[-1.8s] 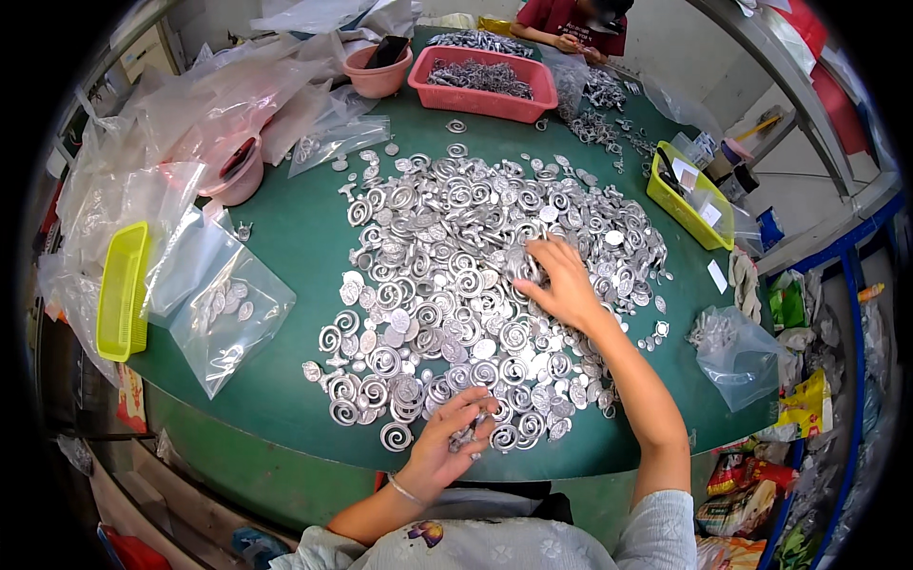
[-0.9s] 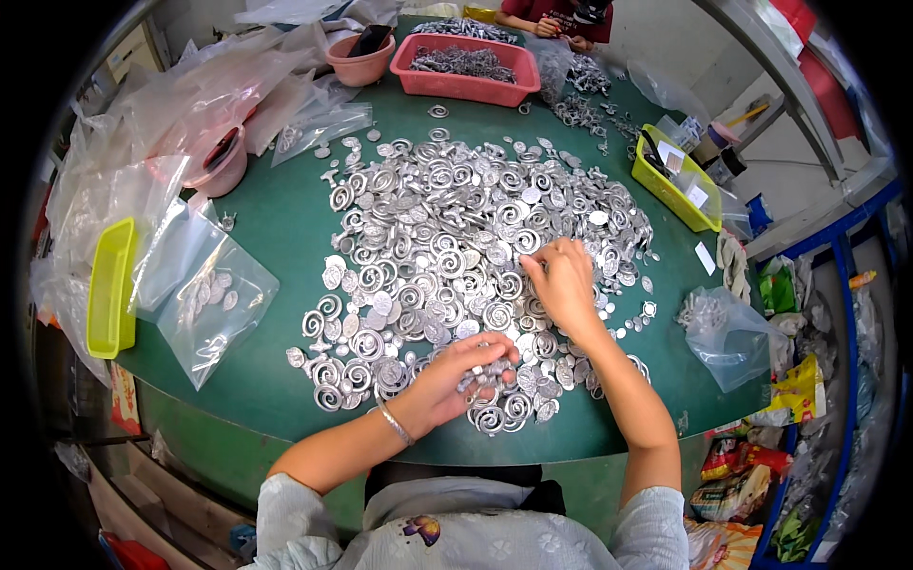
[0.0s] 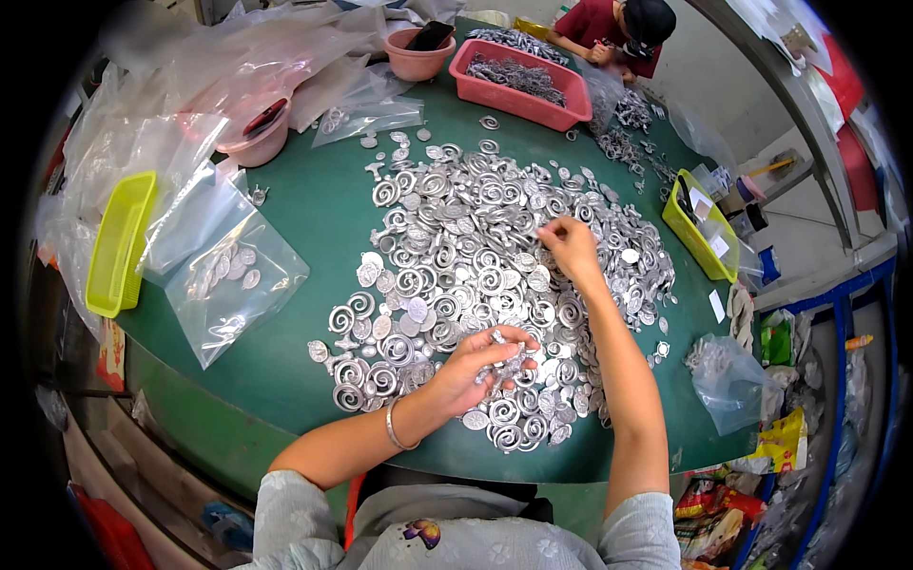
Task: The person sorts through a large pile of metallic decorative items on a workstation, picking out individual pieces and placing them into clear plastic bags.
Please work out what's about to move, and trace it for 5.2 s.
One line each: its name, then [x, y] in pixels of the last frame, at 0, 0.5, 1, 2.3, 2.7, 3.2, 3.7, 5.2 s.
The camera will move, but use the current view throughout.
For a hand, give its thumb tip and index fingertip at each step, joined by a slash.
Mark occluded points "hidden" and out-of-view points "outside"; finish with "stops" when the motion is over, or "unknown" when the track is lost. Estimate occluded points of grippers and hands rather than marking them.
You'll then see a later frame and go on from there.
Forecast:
handful of small silver metal pieces: [505, 366] [499, 348] [501, 357] [523, 388] [523, 399] stops
left hand: [514, 348]/[527, 338] [508, 337]/[517, 298] [515, 338]/[519, 296] [533, 373]/[550, 365] [537, 380]/[552, 383] [531, 368]/[542, 384] [523, 350]/[557, 360] [525, 365]/[550, 349]
right hand: [539, 234]/[548, 238] [529, 269]/[531, 257] [543, 261]/[539, 266] [503, 234]/[511, 206] [532, 300]/[527, 285] [522, 228]/[532, 214] [570, 282]/[572, 278] [534, 318]/[531, 308]

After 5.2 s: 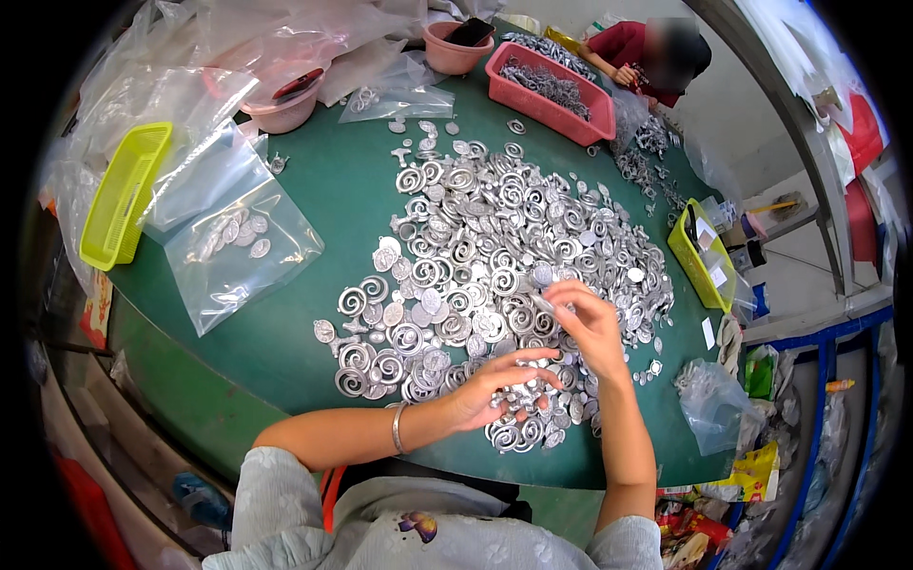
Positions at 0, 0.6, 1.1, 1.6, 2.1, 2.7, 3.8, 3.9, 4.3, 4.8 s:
handful of small silver metal pieces: [521, 395] [520, 387] [526, 385] [523, 378] [525, 382] [515, 362] [558, 405] stops
left hand: [533, 367]/[555, 354] [528, 362]/[548, 364] [538, 372]/[552, 366] [536, 366]/[548, 359] [536, 369]/[548, 364] [522, 353]/[526, 337] [573, 419]/[591, 406] stops
right hand: [545, 322]/[543, 312] [486, 195]/[491, 177] [501, 199]/[503, 190] [552, 198]/[544, 209] [511, 211]/[523, 216] [561, 361]/[553, 374] [575, 393]/[562, 376] [572, 396]/[560, 378] stops

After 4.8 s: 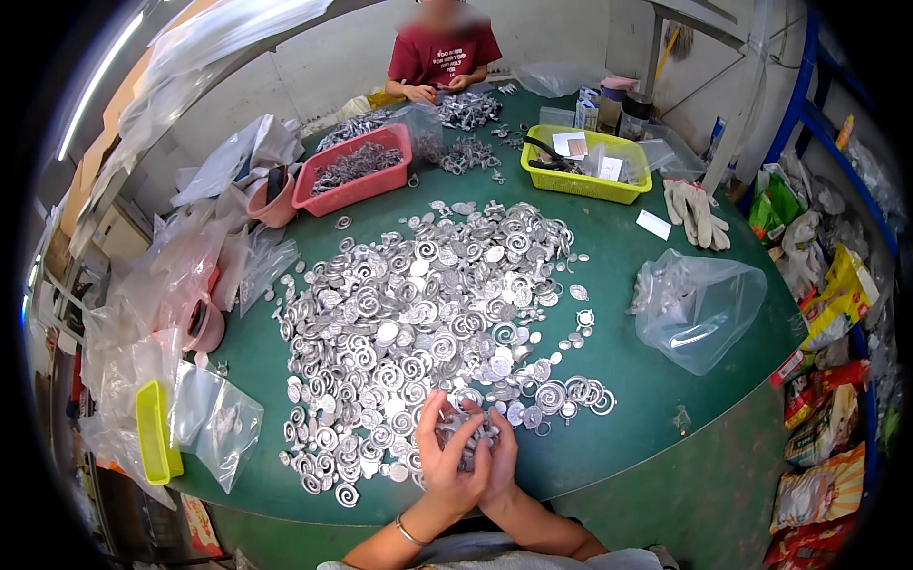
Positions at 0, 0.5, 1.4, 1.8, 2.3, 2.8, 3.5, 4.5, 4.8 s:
handful of small silver metal pieces: [465, 432] [467, 434] [470, 434] [470, 431] [604, 386] [710, 306] hidden hidden hidden
left hand: [477, 444]/[478, 418] [488, 443]/[486, 415] [487, 444]/[489, 417] [480, 451]/[475, 429] [456, 448]/[452, 427] [471, 446]/[471, 426] [431, 305]/[428, 259] [450, 341]/[453, 312] [463, 268]/[454, 235]
right hand: [493, 414]/[462, 405] [490, 416]/[459, 407] [485, 420]/[458, 412] [496, 412]/[471, 411] [627, 357]/[617, 354] [730, 281]/[716, 272] [551, 250]/[558, 221] [511, 297]/[514, 279] [512, 265]/[531, 239]

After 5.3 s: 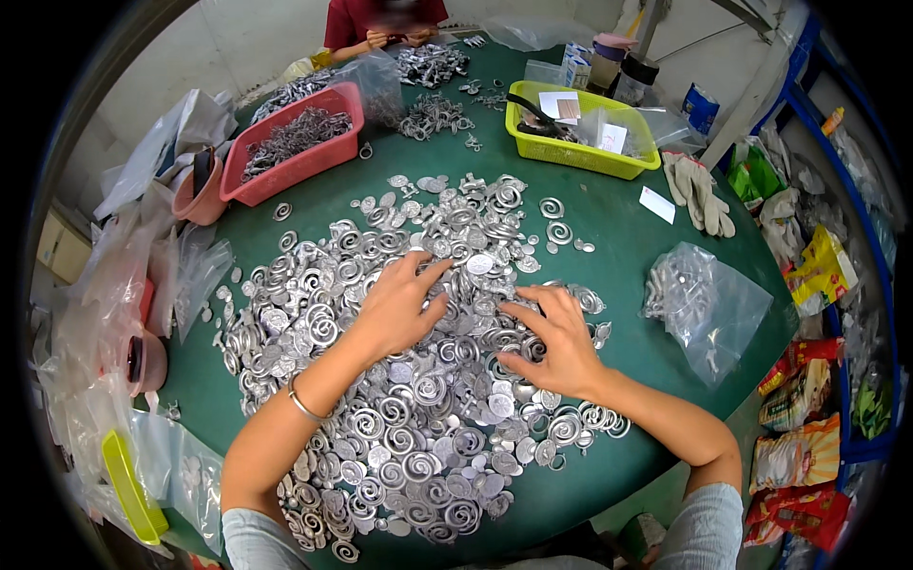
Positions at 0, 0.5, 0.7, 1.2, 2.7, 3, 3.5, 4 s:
left hand: [441, 299]/[448, 262] [448, 329]/[450, 306] [448, 343]/[456, 314] [468, 325]/[488, 304] [439, 235]/[436, 224] [441, 234]/[435, 224] [442, 237]/[432, 231] [438, 237]/[427, 227]
right hand: [506, 355]/[508, 310] [520, 417]/[509, 406] [540, 375]/[537, 362] [516, 255]/[500, 233] [549, 185]/[539, 184] [491, 201]/[502, 189] [524, 235]/[522, 217] [543, 216]/[537, 208]

